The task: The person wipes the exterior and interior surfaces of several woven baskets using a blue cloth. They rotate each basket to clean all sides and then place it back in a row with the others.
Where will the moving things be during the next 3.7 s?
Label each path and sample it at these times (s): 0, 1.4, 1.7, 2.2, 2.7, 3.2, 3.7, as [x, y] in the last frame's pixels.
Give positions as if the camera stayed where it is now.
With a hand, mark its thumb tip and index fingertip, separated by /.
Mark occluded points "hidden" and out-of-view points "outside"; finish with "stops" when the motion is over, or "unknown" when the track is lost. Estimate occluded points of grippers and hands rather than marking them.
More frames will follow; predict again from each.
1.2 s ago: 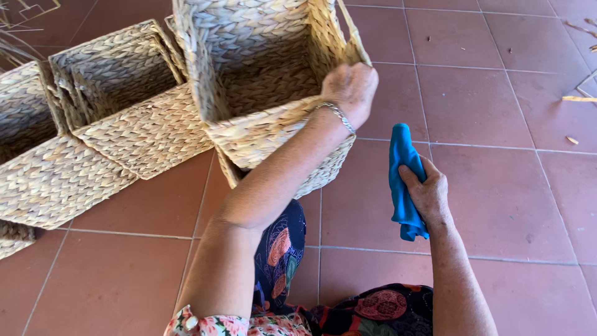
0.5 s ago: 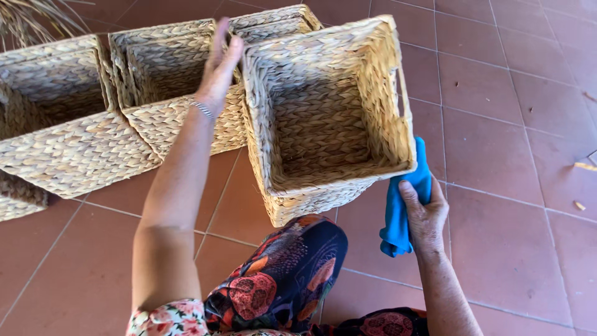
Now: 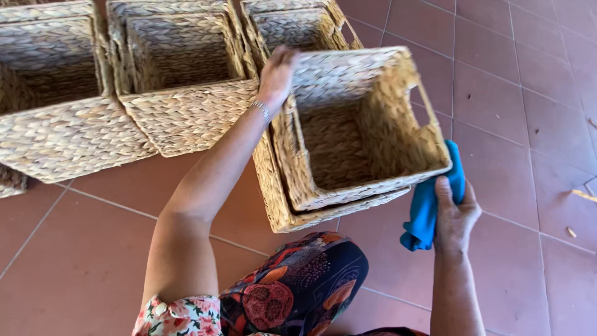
blue cloth: [432, 201] [433, 208] [416, 188] [337, 184] [431, 200] [415, 167] [397, 178]
smaller woven basket: [359, 129] [335, 146] [359, 148] [368, 157] [406, 166] [404, 138] [408, 132]
larger woven basket: [312, 191] [329, 159] [342, 163] [359, 170] [385, 193] [379, 188] [389, 173]
left hand: [293, 47]/[297, 52] [297, 159]/[263, 125] [331, 157]/[300, 124] [300, 192]/[303, 147] [332, 177]/[334, 149] [346, 132]/[345, 114] [335, 131]/[329, 105]
right hand: [441, 175]/[447, 170] [432, 191]/[449, 182] [414, 180]/[431, 166] [313, 186]/[339, 161] [403, 208]/[416, 183] [403, 184]/[414, 163] [384, 187]/[389, 167]

